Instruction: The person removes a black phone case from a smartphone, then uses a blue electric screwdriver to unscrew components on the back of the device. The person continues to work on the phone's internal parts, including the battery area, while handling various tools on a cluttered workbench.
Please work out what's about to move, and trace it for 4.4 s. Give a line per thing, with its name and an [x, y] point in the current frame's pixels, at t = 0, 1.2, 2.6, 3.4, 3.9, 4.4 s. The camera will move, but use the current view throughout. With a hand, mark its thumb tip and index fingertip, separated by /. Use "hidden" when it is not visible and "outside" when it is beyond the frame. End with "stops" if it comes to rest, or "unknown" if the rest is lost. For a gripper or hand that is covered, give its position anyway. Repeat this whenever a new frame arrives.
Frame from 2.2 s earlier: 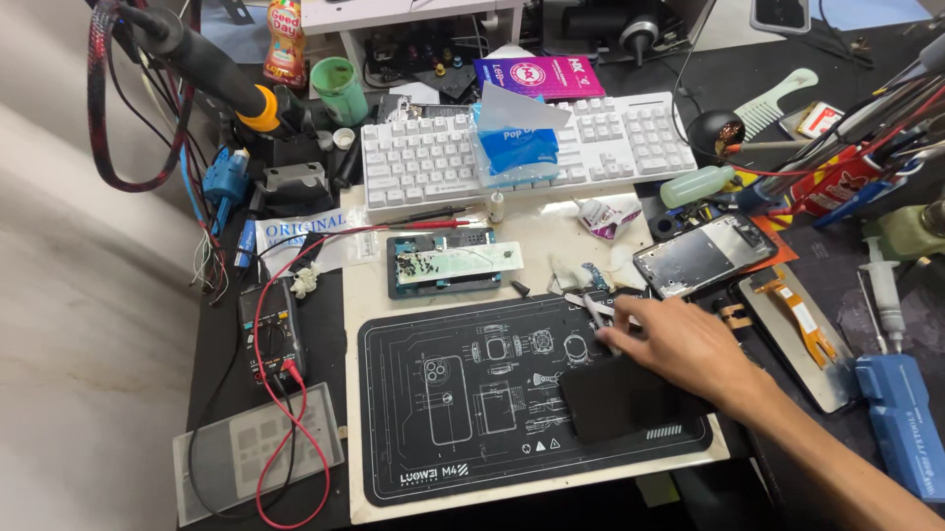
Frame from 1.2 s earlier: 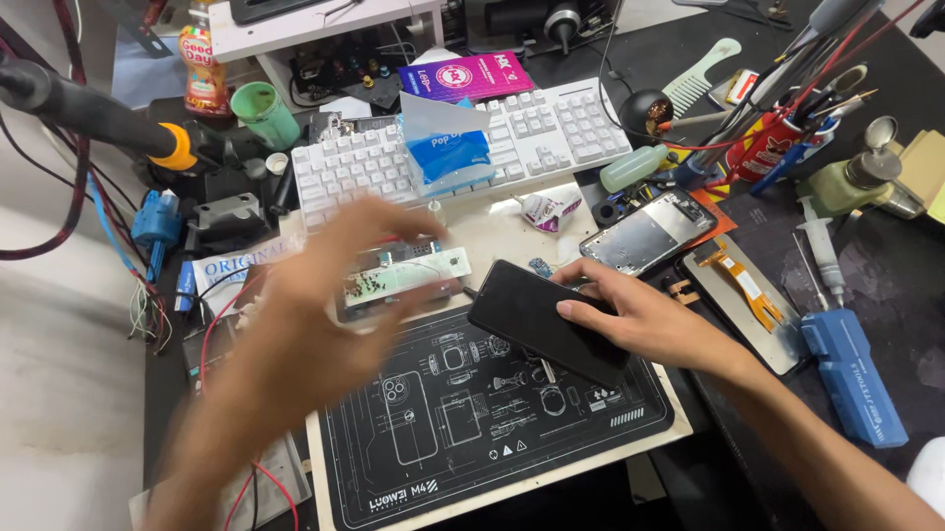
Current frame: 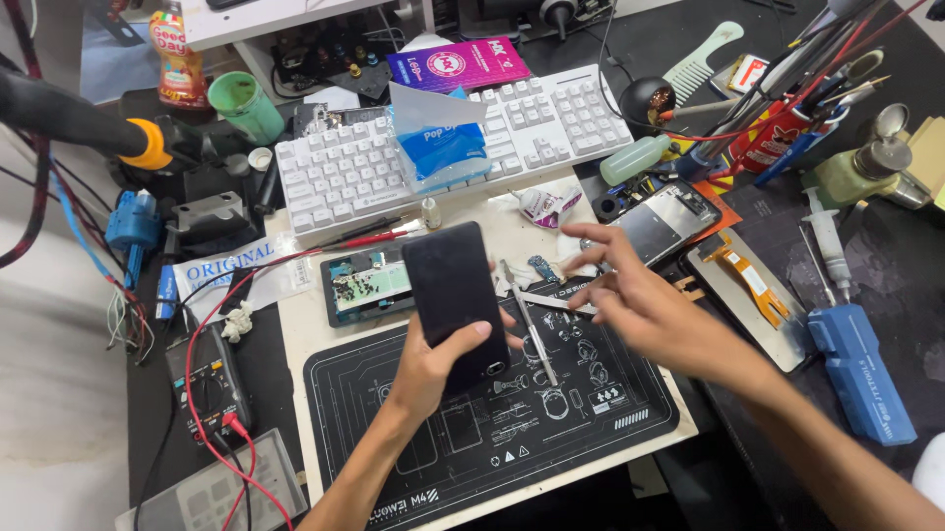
black smartphone: [455, 305] [435, 295] [469, 338] stops
flat metal pry tool with black label: hidden hidden hidden hidden [658, 320] [685, 306]
disassembled phone frame: [661, 224] [661, 224] [661, 224] [657, 236] [625, 245] [625, 245]
curved metal tweezers: [529, 323] [553, 251] [565, 293] stops
left hand: [485, 329]/[493, 285] [455, 304]/[471, 262] [481, 330]/[509, 304] stops
right hand: [585, 295]/[565, 240] [560, 286]/[567, 269] [620, 302]/[631, 280] [629, 329]/[657, 289] [638, 330]/[658, 298] [653, 298]/[671, 285]

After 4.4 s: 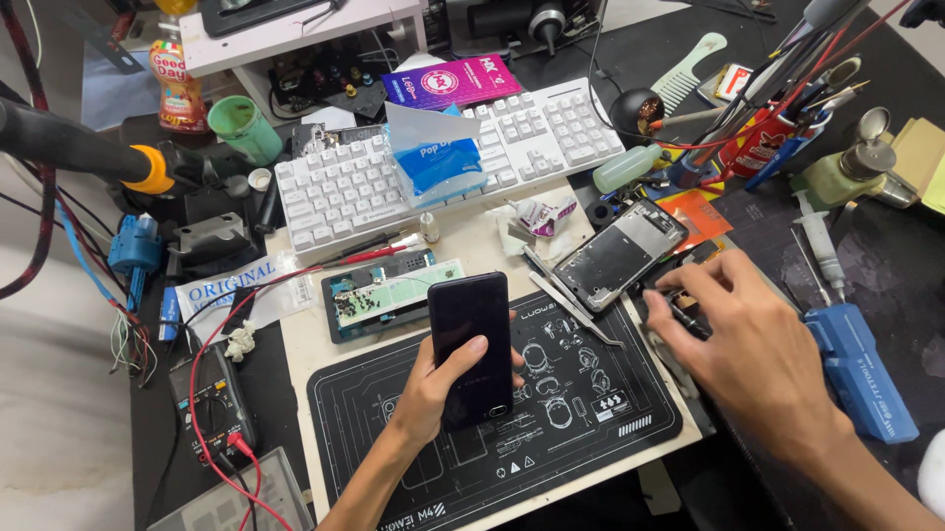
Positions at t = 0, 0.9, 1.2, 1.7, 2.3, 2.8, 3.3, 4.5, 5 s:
black smartphone: [472, 350] [487, 365] [478, 362] [482, 362] [469, 359] [462, 360] [460, 362] [468, 367] [453, 362]
flat metal pry tool with black label: [682, 313] [562, 338] [549, 322] [549, 322] [580, 326] [586, 351] [582, 356] [588, 366] [628, 316]
left hand: [482, 342]/[510, 317] [505, 364]/[527, 329] [498, 358]/[516, 315] [502, 360]/[522, 321] [491, 363]/[511, 313] [480, 360]/[502, 317] [476, 356]/[502, 319] [486, 324]/[503, 312] [462, 318]/[483, 302]
right hand: [651, 306]/[667, 292] [591, 348]/[580, 325] [620, 324]/[614, 307] [607, 323]/[602, 289] [592, 350]/[599, 331] [565, 365]/[557, 337] [554, 364]/[544, 344] [553, 367]/[544, 350] [560, 325]/[546, 299]

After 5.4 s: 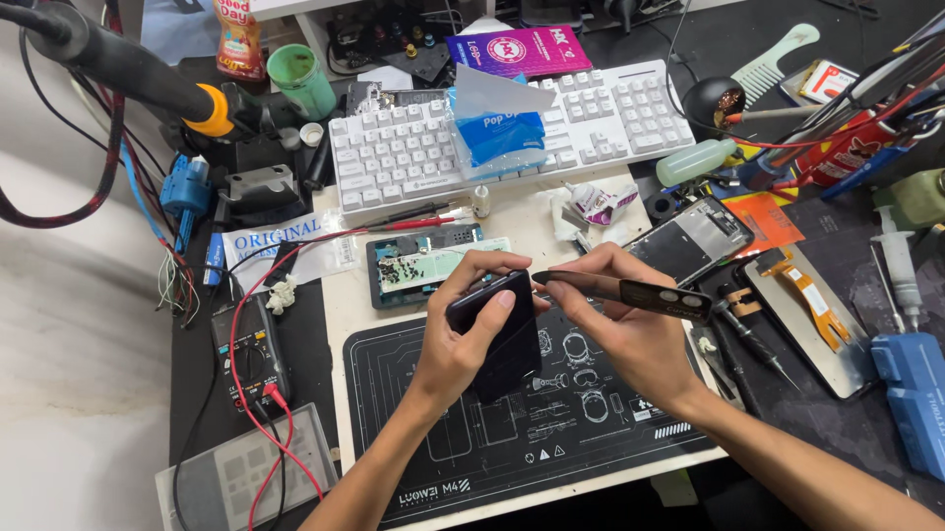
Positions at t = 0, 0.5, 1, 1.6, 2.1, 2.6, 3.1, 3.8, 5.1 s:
black smartphone: [498, 335] [496, 335] [497, 337] [495, 336] [492, 336] [499, 342] [497, 344] [497, 345] [522, 325]
flat metal pry tool with black label: [623, 292] [615, 290] [612, 299] [607, 302] [606, 303] [613, 277] [613, 276] [615, 284] [669, 333]
left hand: [511, 298]/[524, 271] [510, 298]/[523, 268] [508, 301]/[521, 270] [505, 296]/[518, 269] [505, 296]/[518, 273] [510, 305]/[523, 285] [515, 312]/[519, 283] [518, 324]/[522, 293] [559, 331]/[559, 314]
right hand: [559, 293]/[558, 277] [553, 290]/[551, 275] [544, 299]/[548, 283] [543, 301]/[549, 291] [542, 295]/[541, 283] [544, 295]/[539, 287] [545, 303]/[539, 292] [549, 310]/[542, 295] [584, 332]/[589, 311]

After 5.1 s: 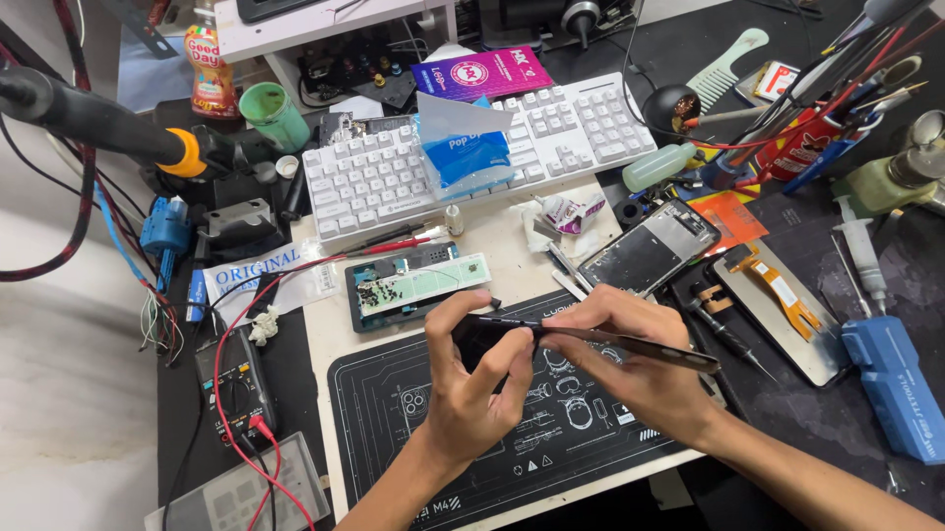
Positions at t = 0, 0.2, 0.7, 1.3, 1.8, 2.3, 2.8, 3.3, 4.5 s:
black smartphone: [492, 344] [494, 347] [483, 341] [478, 328] [476, 318] [480, 324] [478, 321] [484, 320] [473, 344]
flat metal pry tool with black label: [631, 344] [622, 348] [609, 340] [590, 333] [583, 330] [584, 338] [613, 319] [610, 296] [590, 296]
left hand: [530, 348]/[525, 331] [536, 352]/[517, 334] [520, 349]/[507, 324] [497, 342]/[500, 304] [492, 334]/[496, 297] [493, 339]/[480, 291] [529, 329]/[481, 281] [533, 331]/[456, 257] [522, 365]/[483, 274]
right hand: [552, 347]/[554, 326] [548, 350]/[545, 325] [539, 342]/[532, 319] [532, 334]/[526, 313] [530, 335]/[525, 316] [529, 340]/[524, 320] [544, 320]/[542, 301] [545, 320]/[541, 308] [542, 332]/[544, 327]

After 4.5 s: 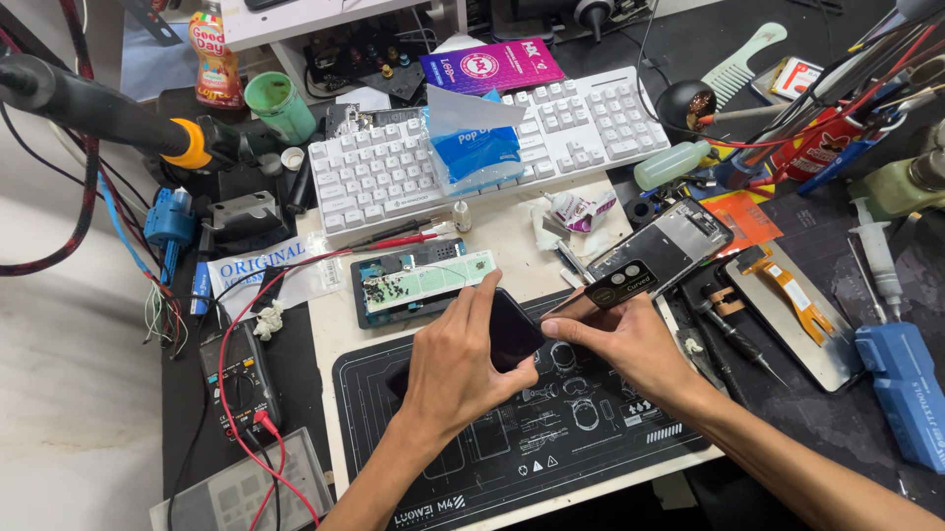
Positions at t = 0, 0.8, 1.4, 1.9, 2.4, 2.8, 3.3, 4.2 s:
black smartphone: [480, 342] [491, 335] [508, 349] [510, 365] [513, 361] [518, 269] [436, 315] [439, 325]
flat metal pry tool with black label: [600, 295] [607, 284] [600, 283] [594, 278] [599, 261] [655, 246] [581, 307] [568, 325]
left hand: [530, 364]/[491, 272] [543, 351]/[487, 269] [557, 375]/[518, 285] [563, 390]/[528, 289] [568, 390]/[531, 272] [494, 327]/[374, 248] [379, 286]/[436, 240] [366, 278]/[414, 234]
right hand: [550, 332]/[552, 326] [554, 316]/[548, 313] [548, 317]/[545, 315] [549, 317]/[539, 306] [554, 322]/[547, 310] [603, 256]/[594, 252] [552, 319]/[536, 320] [528, 358]/[526, 353]

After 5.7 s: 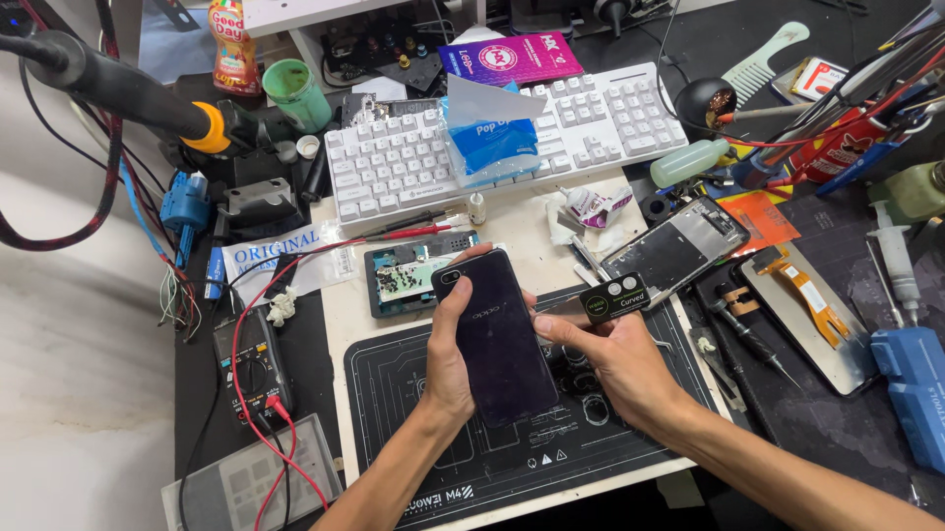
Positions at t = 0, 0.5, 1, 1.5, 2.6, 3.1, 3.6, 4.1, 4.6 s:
black smartphone: [495, 338] [499, 341] [509, 338] [515, 351] [511, 359] [510, 361] [511, 368] [519, 377] [521, 375]
flat metal pry tool with black label: [594, 305] [596, 299] [604, 293] [608, 283] [601, 252] [601, 254] [599, 258] [597, 268] [599, 254]
left hand: [463, 279]/[492, 248] [476, 281]/[501, 253] [490, 286]/[495, 252] [510, 301]/[523, 270] [456, 272]/[533, 271] [460, 271]/[540, 275] [473, 273]/[550, 285] [497, 284]/[562, 327] [494, 287]/[566, 340]
right hand: [545, 328]/[532, 315] [547, 319]/[536, 312] [552, 308]/[544, 298] [557, 306]/[549, 294] [571, 285]/[566, 295] [572, 288]/[561, 290] [569, 298]/[563, 298] [572, 308]/[565, 299] [573, 298]/[565, 294]

